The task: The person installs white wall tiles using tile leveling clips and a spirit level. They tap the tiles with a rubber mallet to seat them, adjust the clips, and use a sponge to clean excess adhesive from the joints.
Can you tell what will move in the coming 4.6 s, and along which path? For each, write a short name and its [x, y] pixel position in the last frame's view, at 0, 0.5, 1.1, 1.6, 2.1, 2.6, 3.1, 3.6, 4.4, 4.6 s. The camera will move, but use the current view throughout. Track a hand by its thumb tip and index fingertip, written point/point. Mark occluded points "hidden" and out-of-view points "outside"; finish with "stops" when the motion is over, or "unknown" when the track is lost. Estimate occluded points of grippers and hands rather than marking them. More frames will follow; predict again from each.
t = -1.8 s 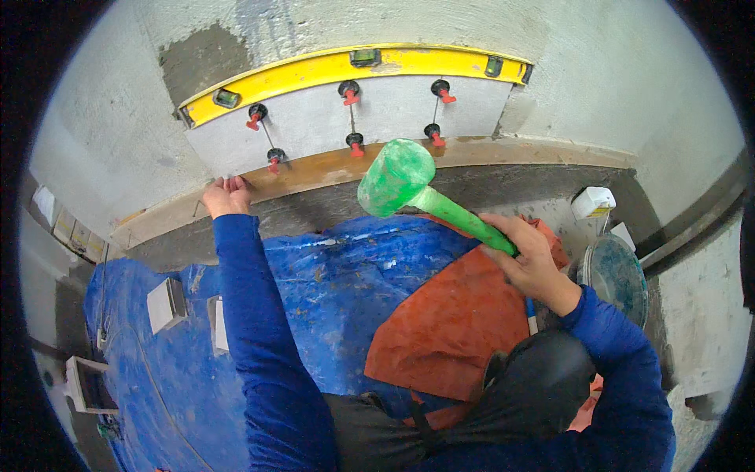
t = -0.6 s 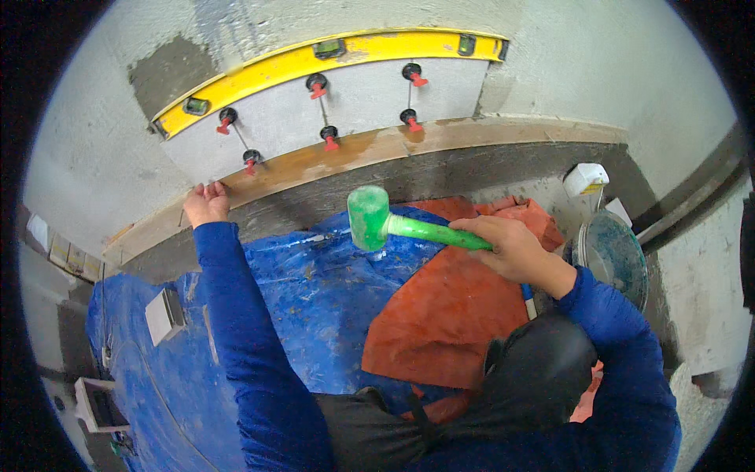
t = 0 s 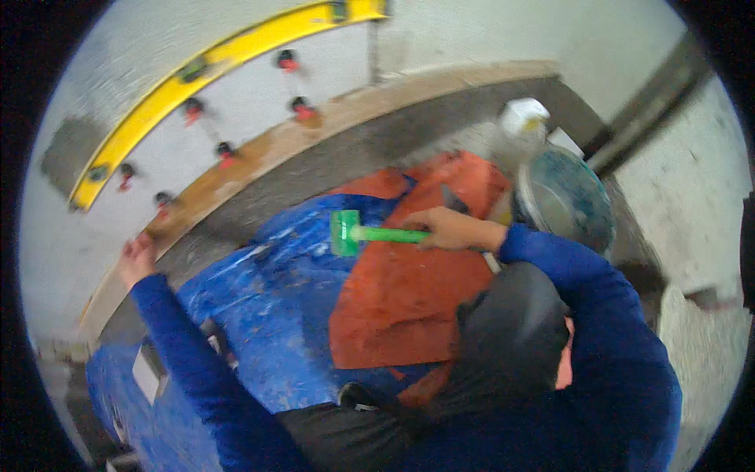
green rubber mallet: [369, 234] [414, 244] [427, 243] stops
left hand: [135, 240]/[138, 237] [122, 243]/[128, 231] [151, 239]/[140, 235] [148, 248]/[143, 239] [197, 251]/[202, 254] [342, 258]/[338, 257] [283, 283]/[274, 290] [262, 305]/[253, 305] [325, 255]/[321, 256] [343, 256]/[340, 251]
right hand: [420, 247]/[402, 229] [442, 272]/[439, 255] [463, 269]/[454, 251] [437, 244]/[427, 231] [407, 243]/[396, 231] [432, 244]/[424, 234] [422, 241]/[414, 232] [430, 235]/[422, 226] [463, 286]/[458, 280] [510, 326]/[505, 323]

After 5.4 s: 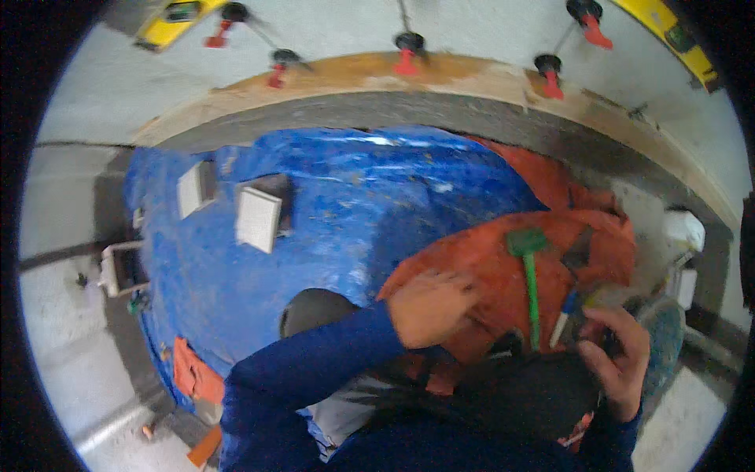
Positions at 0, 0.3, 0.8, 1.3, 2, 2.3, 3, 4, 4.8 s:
left hand: [458, 312]/[470, 293] [375, 205]/[375, 203] [403, 255]/[406, 251] [373, 265]/[376, 258] [347, 116]/[359, 116] [361, 103]/[375, 102] [354, 119]/[367, 122] [243, 91]/[250, 90] [265, 75]/[271, 69]
right hand: [587, 350]/[597, 316] [523, 328]/[520, 304] [499, 220]/[502, 218] [468, 194]/[469, 193] [367, 136]/[367, 137] [385, 123]/[384, 108] [419, 102]/[408, 85] [308, 158]/[315, 149] [263, 72]/[259, 60]

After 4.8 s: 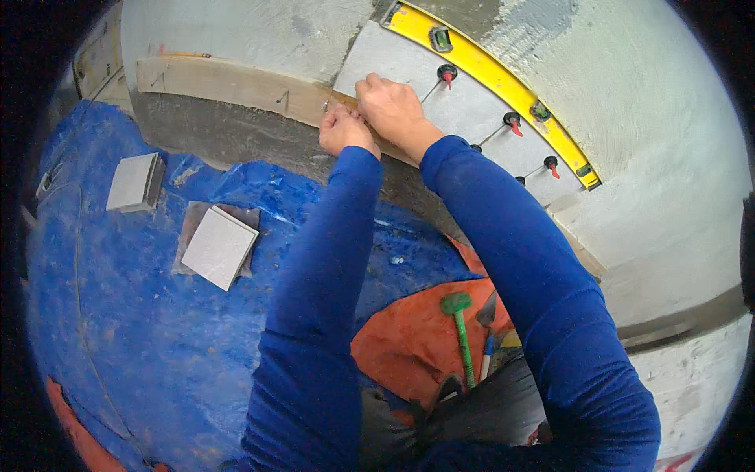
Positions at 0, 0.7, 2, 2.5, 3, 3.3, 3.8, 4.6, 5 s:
left hand: [338, 106]/[340, 105] [333, 100]/[341, 100] [335, 96]/[339, 97] [337, 96]/[340, 97] [336, 96]/[338, 97] [333, 103]/[333, 108] [307, 96]/[295, 99] [321, 96]/[313, 87] [314, 69]/[306, 61]
right hand: [362, 105]/[367, 95] [357, 105]/[366, 93] [358, 100]/[365, 91] [355, 102]/[364, 90] [368, 127]/[370, 117] [435, 274]/[436, 265] [435, 325]/[429, 319] [436, 338]/[437, 332] [435, 331]/[433, 324]

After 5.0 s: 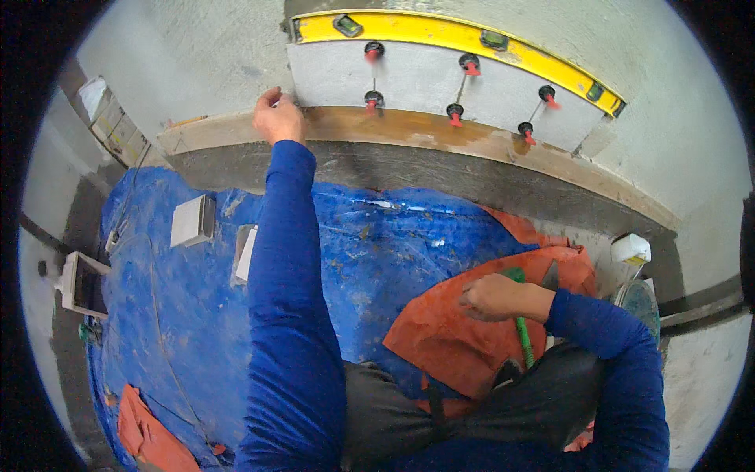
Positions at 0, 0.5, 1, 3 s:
left hand: [286, 96]/[278, 92] [294, 91]/[295, 85] [292, 95]/[294, 83] [263, 72]/[259, 70]
right hand: [471, 313]/[471, 305] [474, 304]/[473, 299] [473, 300]/[470, 292] [529, 297]/[534, 298]

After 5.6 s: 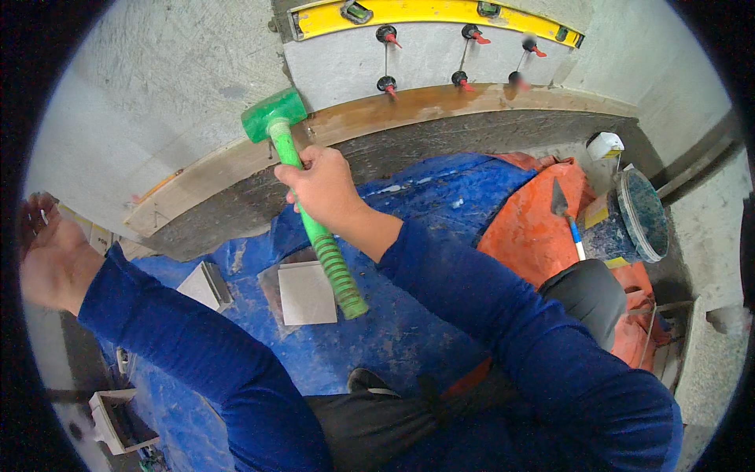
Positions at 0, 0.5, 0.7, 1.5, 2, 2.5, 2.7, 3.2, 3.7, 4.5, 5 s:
green rubber mallet: [293, 168] [281, 177] [284, 176] [409, 287] [416, 284] [422, 282] [434, 277] stops
right hand: [275, 177]/[287, 180] [270, 185]/[282, 187] [272, 183]/[285, 185] [429, 290]/[424, 281] [438, 282]/[437, 275] [441, 269]/[437, 266] [439, 252]/[432, 253] [464, 245]/[455, 247] [462, 241]/[453, 244] [480, 215]/[480, 213] [493, 214]/[494, 215]

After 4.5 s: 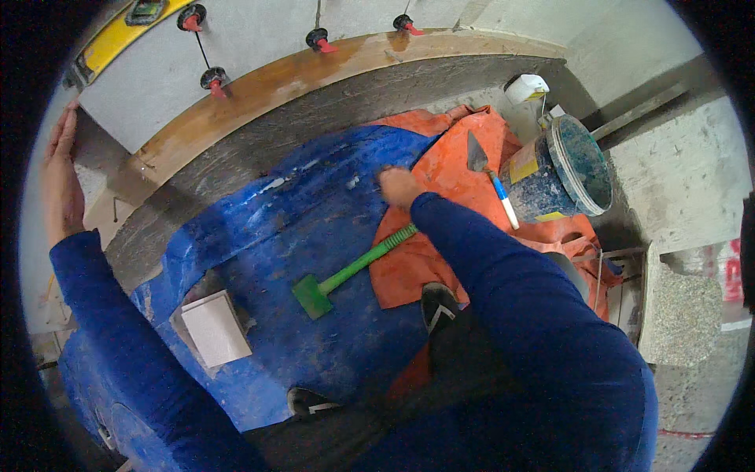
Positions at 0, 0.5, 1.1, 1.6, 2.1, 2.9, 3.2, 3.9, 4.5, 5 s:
left hand: [70, 118]/[74, 103] [63, 120]/[66, 111] [89, 108]/[94, 93] [85, 96]/[91, 92] [105, 89]/[108, 78] [107, 90]/[110, 78] [109, 88]/[112, 78] [91, 89]/[101, 81] [67, 125]/[75, 122] [54, 269]/[58, 287]
right hand: [384, 187]/[384, 185] [400, 182]/[402, 182] unknown

